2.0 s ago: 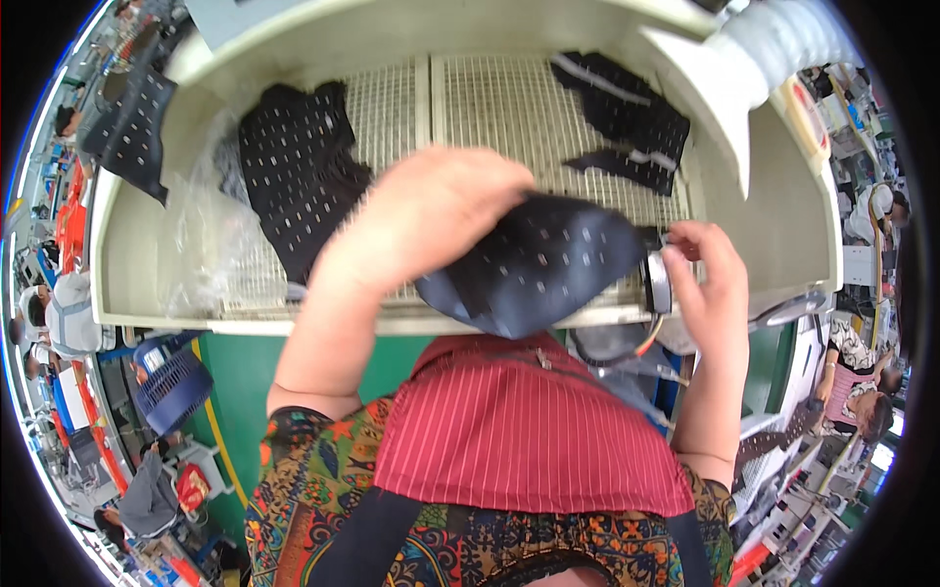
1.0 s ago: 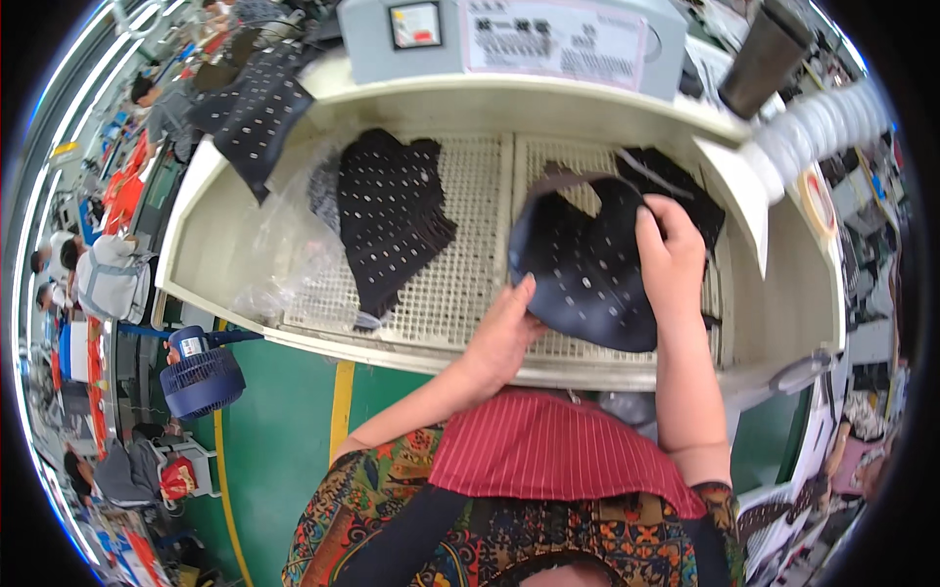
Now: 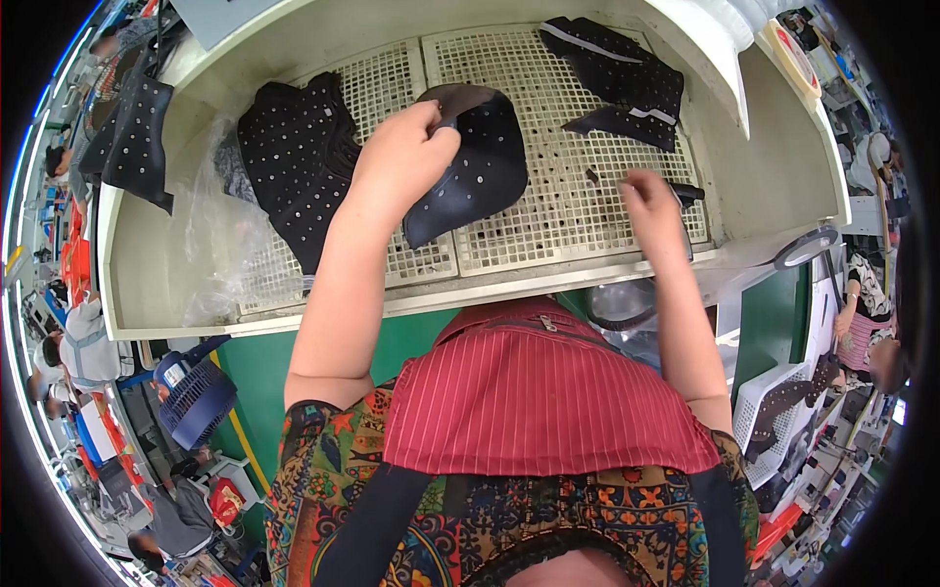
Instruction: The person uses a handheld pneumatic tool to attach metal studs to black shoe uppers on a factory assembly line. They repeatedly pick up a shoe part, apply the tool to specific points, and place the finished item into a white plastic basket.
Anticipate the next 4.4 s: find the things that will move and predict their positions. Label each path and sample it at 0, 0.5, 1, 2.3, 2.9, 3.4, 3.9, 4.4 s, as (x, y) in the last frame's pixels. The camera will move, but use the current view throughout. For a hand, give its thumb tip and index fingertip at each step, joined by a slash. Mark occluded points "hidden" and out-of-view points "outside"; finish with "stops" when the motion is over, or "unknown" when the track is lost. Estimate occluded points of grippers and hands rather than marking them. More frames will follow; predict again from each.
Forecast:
studded brown boot upper with black lining: (467, 158) (480, 167) (475, 167) (483, 169) (466, 183) (459, 189) stops
black pneumatic spray gun: (679, 203) (670, 197) (658, 194) (641, 207) (670, 225) (648, 243) (644, 259) (648, 202)
left hand: (444, 131)/(436, 132) (454, 144)/(454, 88) (452, 140)/(453, 93) (474, 136)/(478, 101) (446, 195)/(445, 142) (439, 234)/(426, 186) (437, 233)/(425, 189) (431, 219)/(427, 170)
right hand: (625, 187)/(630, 174) (660, 206)/(654, 210) (637, 210)/(633, 202) (609, 229)/(617, 198) (631, 250)/(634, 214) (610, 261)/(610, 227) (613, 283)/(613, 255) (624, 224)/(621, 207)

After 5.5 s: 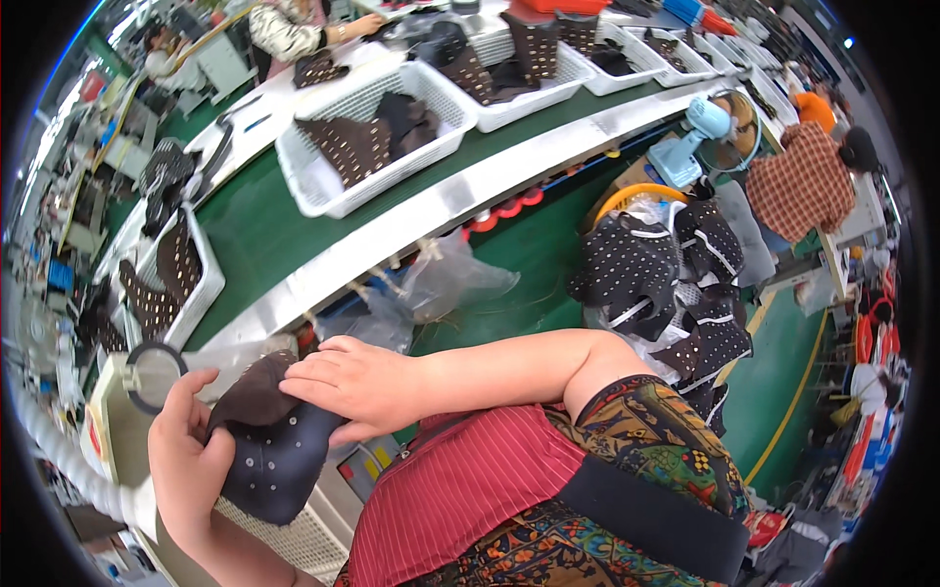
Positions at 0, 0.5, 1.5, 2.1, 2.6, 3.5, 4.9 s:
studded brown boot upper with black lining: (272, 437) (383, 252) (643, 33) (608, 48) hidden hidden hidden
left hand: (209, 438)/(206, 379) (357, 171)/(393, 130) (409, 104)/(411, 81) (401, 122)/(393, 109) (430, 119)/(434, 122) (299, 214)/(326, 203) (269, 408)/(281, 402)
right hand: (343, 444)/(288, 383) (451, 216)/(448, 164) (679, 29)/(677, 34) (629, 29)/(633, 34) (594, 56)/(592, 68) (295, 251)/(271, 208) (181, 258)/(171, 255)

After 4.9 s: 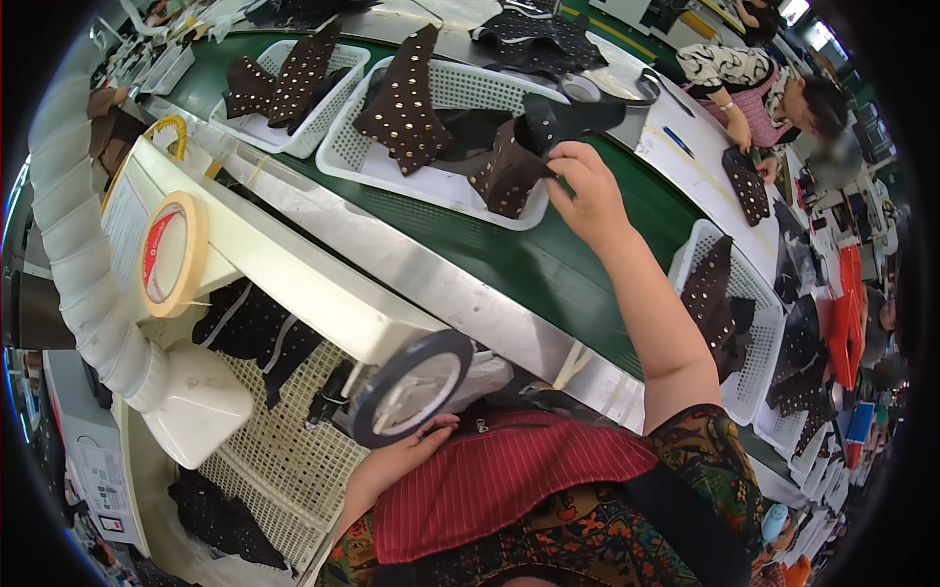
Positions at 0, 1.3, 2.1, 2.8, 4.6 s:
black pneumatic spray gun: (332, 396) (332, 396) (356, 373) (278, 442) (335, 416)
studded brown boot upper with black lining: (523, 158) outside (274, 504) (277, 494) (264, 505)
left hand: (448, 432)/(455, 425) (342, 571)/(335, 557) (246, 498)/(243, 496) (247, 498)/(245, 489) (225, 544)/(214, 528)
right hand: (551, 182)/(552, 167) outside (383, 402)/(388, 372) (291, 494)/(280, 469) (337, 465)/(343, 431)

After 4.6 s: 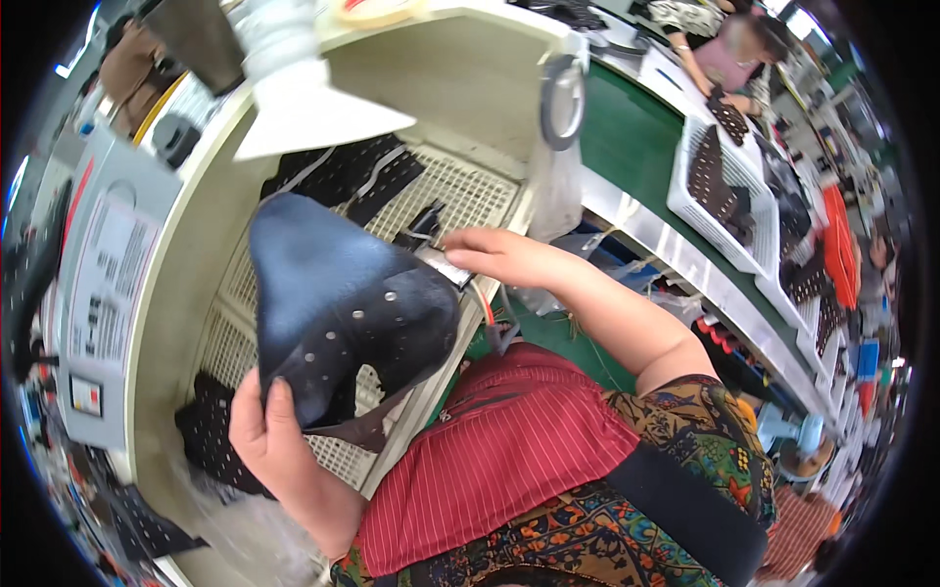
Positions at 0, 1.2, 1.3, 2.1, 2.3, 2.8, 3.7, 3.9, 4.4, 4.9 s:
studded brown boot upper with black lining: (350, 323) (564, 46) (566, 46) (468, 15) stops
studded brown boot upper with black lining: hidden outside outside (484, 15) (488, 9) (483, 17) (403, 8) stops
white plastic basket: hidden (514, 42) (514, 42) (514, 42) (514, 42) (514, 42) (465, 47) (427, 30) stops
left hand: (278, 385)/(267, 358) (569, 40)/(559, 20) (569, 42)/(560, 26) (585, 61)/(562, 56) (580, 60)/(564, 46) (577, 57)/(560, 44) (564, 52)/(564, 37) (569, 51)/(561, 37) (509, 30)/(508, 23) outside/(518, 14)
right hand: (452, 261)/(446, 247) (610, 43)/(613, 45) (609, 45)/(617, 47) outside/(475, 1) (486, 10)/(495, 10) (493, 1)/outside (501, 94)/(517, 87) (465, 80)/(469, 64) (547, 145)/(534, 135) (632, 229)/(624, 235)

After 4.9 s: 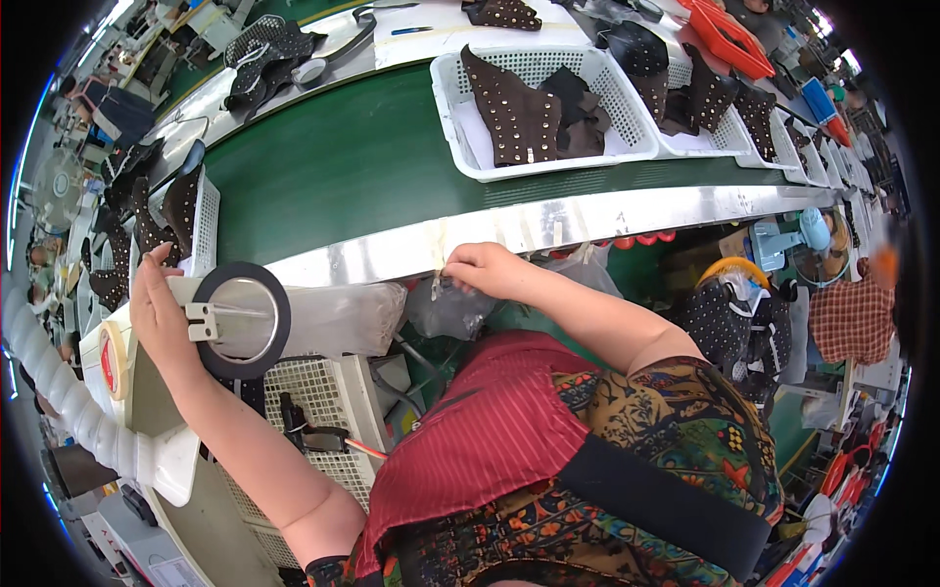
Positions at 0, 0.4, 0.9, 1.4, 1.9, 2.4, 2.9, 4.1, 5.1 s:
black pneumatic spray gun: (305, 429) (305, 429) (305, 429) (305, 429) (305, 429) (305, 429) (305, 429) (290, 514) (299, 536)
studded brown boot upper with black lining: (511, 114) (511, 114) (497, 120) (481, 94) (415, 229) (349, 535) (365, 575) (348, 542) (347, 540)
left hand: (144, 261)/(165, 248) (144, 265)/(165, 252) (138, 289)/(144, 288) (164, 244)/(147, 225) (475, 213)/(418, 217) (374, 577)/(362, 545) outside/(323, 586) (335, 561)/(320, 552) (337, 560)/(320, 549)
right hand: (448, 267)/(448, 272) (531, 155)/(531, 145) (533, 124)/(537, 111) (533, 136)/(533, 132) (532, 295)/(522, 296) (489, 510)/(457, 531) (358, 473)/(337, 471) (318, 522)/(300, 505) (326, 537)/(304, 523)

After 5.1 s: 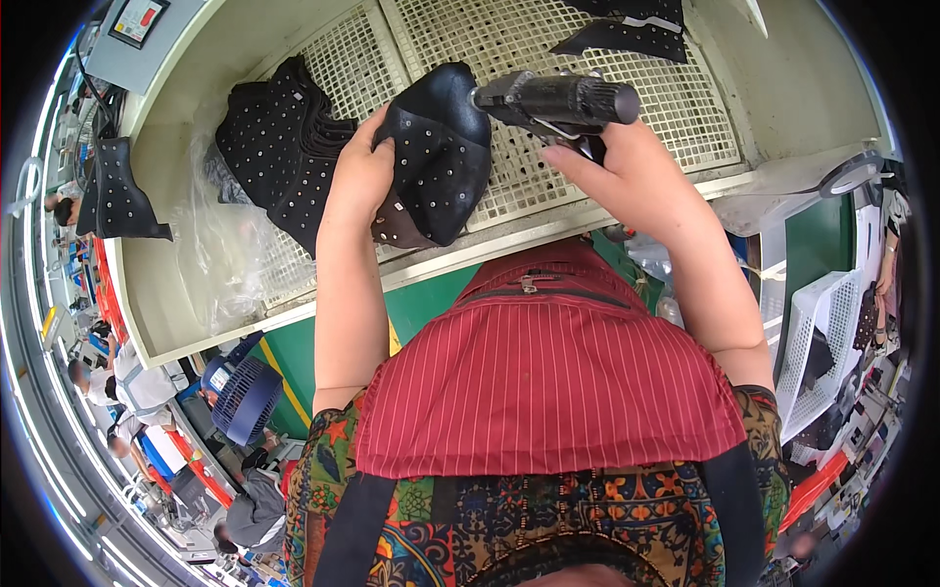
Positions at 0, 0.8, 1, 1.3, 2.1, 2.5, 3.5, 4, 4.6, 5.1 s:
black pneumatic spray gun: (558, 107) (574, 124) (560, 106) (558, 85) (657, 110) (668, 118) (695, 141) stops
studded brown boot upper with black lining: (436, 154) (441, 153) (441, 153) (439, 154) (468, 142) (710, 212) (838, 276) (851, 178) stops
white plastic basket: (815, 352) (815, 352) (815, 352) (815, 352) (815, 352) (815, 352) (815, 352) (822, 320) (836, 218) (851, 245)
left hand: (391, 142)/(393, 110) (396, 139)/(404, 105) (399, 138)/(409, 103) (399, 136)/(408, 103) (374, 146)/(376, 100) (655, 192)/(663, 121) (846, 253)/(832, 222) (763, 259)/(763, 223) (709, 257)/(709, 232) (711, 267)/(716, 250)
right hand: (555, 156)/(555, 110) (588, 177)/(591, 133) (567, 156)/(573, 115) (555, 133)/(564, 91) (637, 127)/(636, 131) (734, 202)/(725, 183) (781, 422)/(793, 420) (782, 371)/(787, 366) (798, 262)/(799, 257) (848, 326)/(850, 323)

